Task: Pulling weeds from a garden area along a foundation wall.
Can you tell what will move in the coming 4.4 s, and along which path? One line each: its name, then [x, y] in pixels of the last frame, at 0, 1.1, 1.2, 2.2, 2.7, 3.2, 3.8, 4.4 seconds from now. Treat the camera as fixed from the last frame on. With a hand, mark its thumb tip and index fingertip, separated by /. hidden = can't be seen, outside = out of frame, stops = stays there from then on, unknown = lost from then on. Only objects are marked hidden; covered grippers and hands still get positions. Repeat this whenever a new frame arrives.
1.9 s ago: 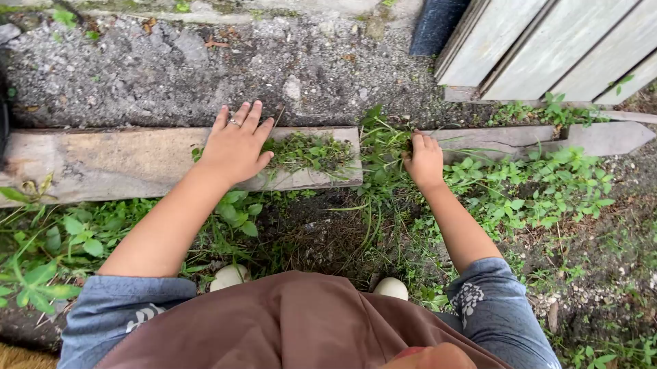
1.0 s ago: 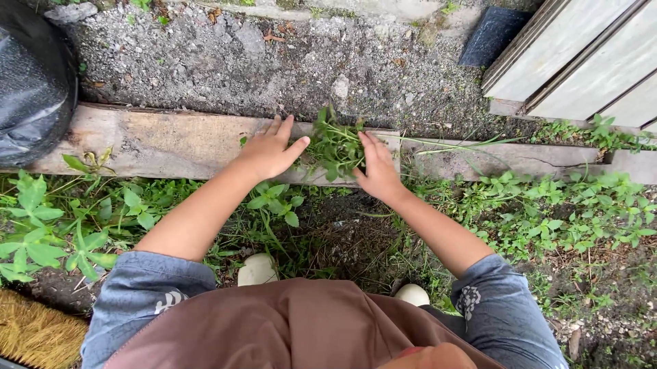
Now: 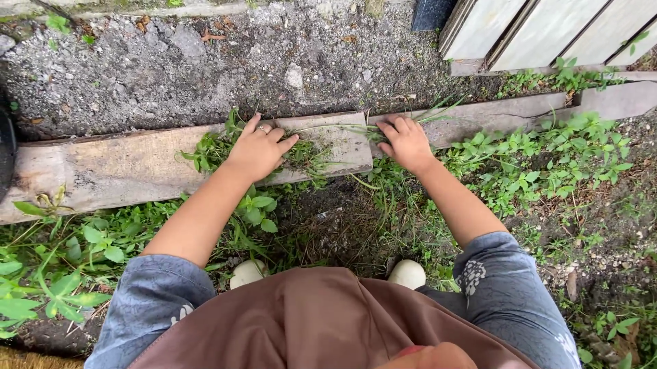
bunch of leafy green weeds: [231, 147] [232, 144] [233, 142] [252, 143] stops
long thin grass stalk: [400, 121] hidden hidden [349, 93] stops
left hand: [279, 161]/[295, 137] [331, 142]/[330, 98] [328, 153]/[328, 109] [338, 117]/[335, 67] [327, 178]/[324, 175] [324, 177]/[333, 165] stops
right hand: [381, 147]/[380, 122] [287, 160]/[285, 120] [293, 168]/[292, 125] [436, 161]/[434, 151] [426, 163]/[432, 157] [428, 162]/[432, 160] [418, 159]/[422, 162] [422, 155]/[426, 165]

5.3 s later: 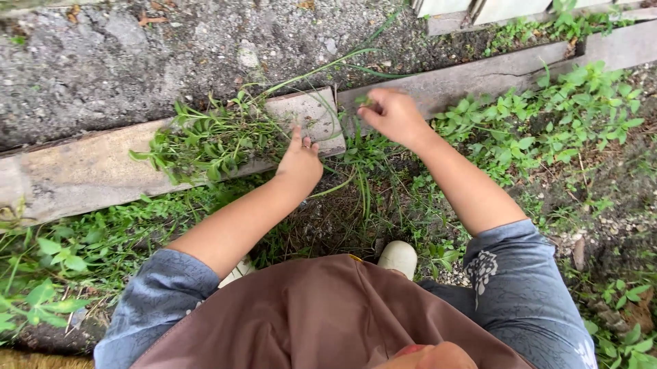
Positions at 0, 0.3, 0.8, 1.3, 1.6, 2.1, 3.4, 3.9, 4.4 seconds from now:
broad-leaved weed sprig: hidden hidden hidden hidden hidden hidden [482, 109] [205, 196] [189, 200]
left hand: [303, 175]/[311, 161] [302, 175]/[309, 158] [297, 174]/[311, 148] [297, 174]/[311, 146] [300, 169]/[312, 143] [302, 173]/[307, 155] [300, 173]/[306, 158] [301, 173]/[314, 147] [300, 183]/[313, 157]
right hand: [361, 109]/[372, 109] [369, 116]/[365, 109] [393, 140]/[396, 138] [409, 136]/[414, 137] [414, 109]/[409, 112] [451, 109]/[446, 107] [447, 134]/[446, 136] [394, 109]/[391, 112] [417, 121]/[417, 119]

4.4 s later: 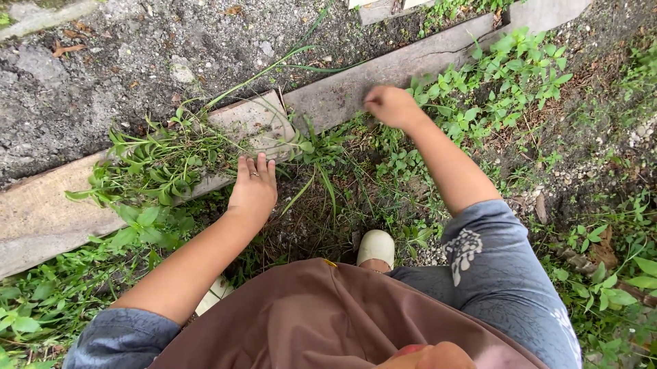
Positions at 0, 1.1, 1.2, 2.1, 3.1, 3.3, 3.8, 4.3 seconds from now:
right hand: [367, 107]/[368, 105] [385, 115]/[388, 115] [385, 114]/[388, 115] [267, 134]/[267, 131] [407, 107]/[409, 108] [410, 106]/[410, 108] [425, 102]/[428, 101] [421, 93]/[425, 89]

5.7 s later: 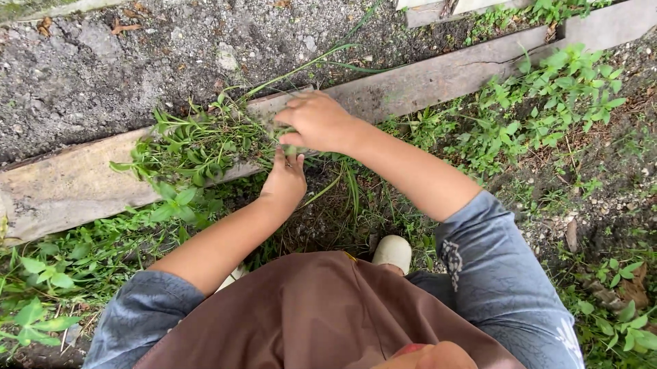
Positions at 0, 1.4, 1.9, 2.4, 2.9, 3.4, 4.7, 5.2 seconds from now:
right hand: [282, 140]/[281, 120] [373, 133]/[376, 135] [400, 126]/[406, 131] [332, 107]/[329, 105] [381, 132]/[386, 128] [377, 126]/[387, 123] [330, 107]/[327, 100] [363, 136]/[370, 132]

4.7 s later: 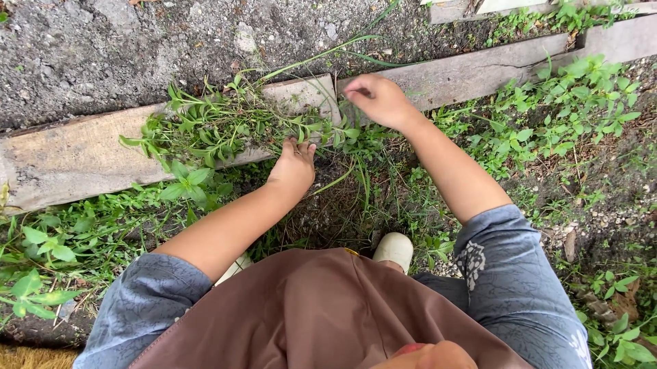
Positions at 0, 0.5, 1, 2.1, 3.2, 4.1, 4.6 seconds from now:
right hand: [347, 100]/[343, 93] [374, 133]/[381, 129] [375, 125]/[375, 128] [368, 89]/[371, 91] [348, 147]/[349, 136] [357, 155]/[352, 148] [336, 102]/[327, 88]

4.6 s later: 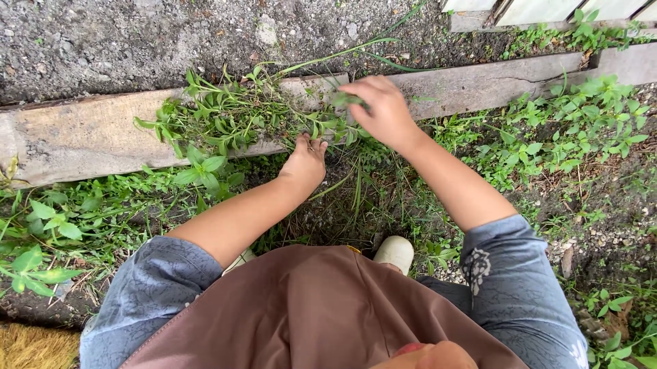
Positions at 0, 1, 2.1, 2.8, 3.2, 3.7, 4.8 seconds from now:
right hand: [355, 101]/[347, 87] [354, 147]/[361, 148] [346, 152]/[359, 146] [357, 151]/[361, 146] [378, 160]/[377, 157] [350, 111]/[335, 89] [377, 154]/[374, 148]

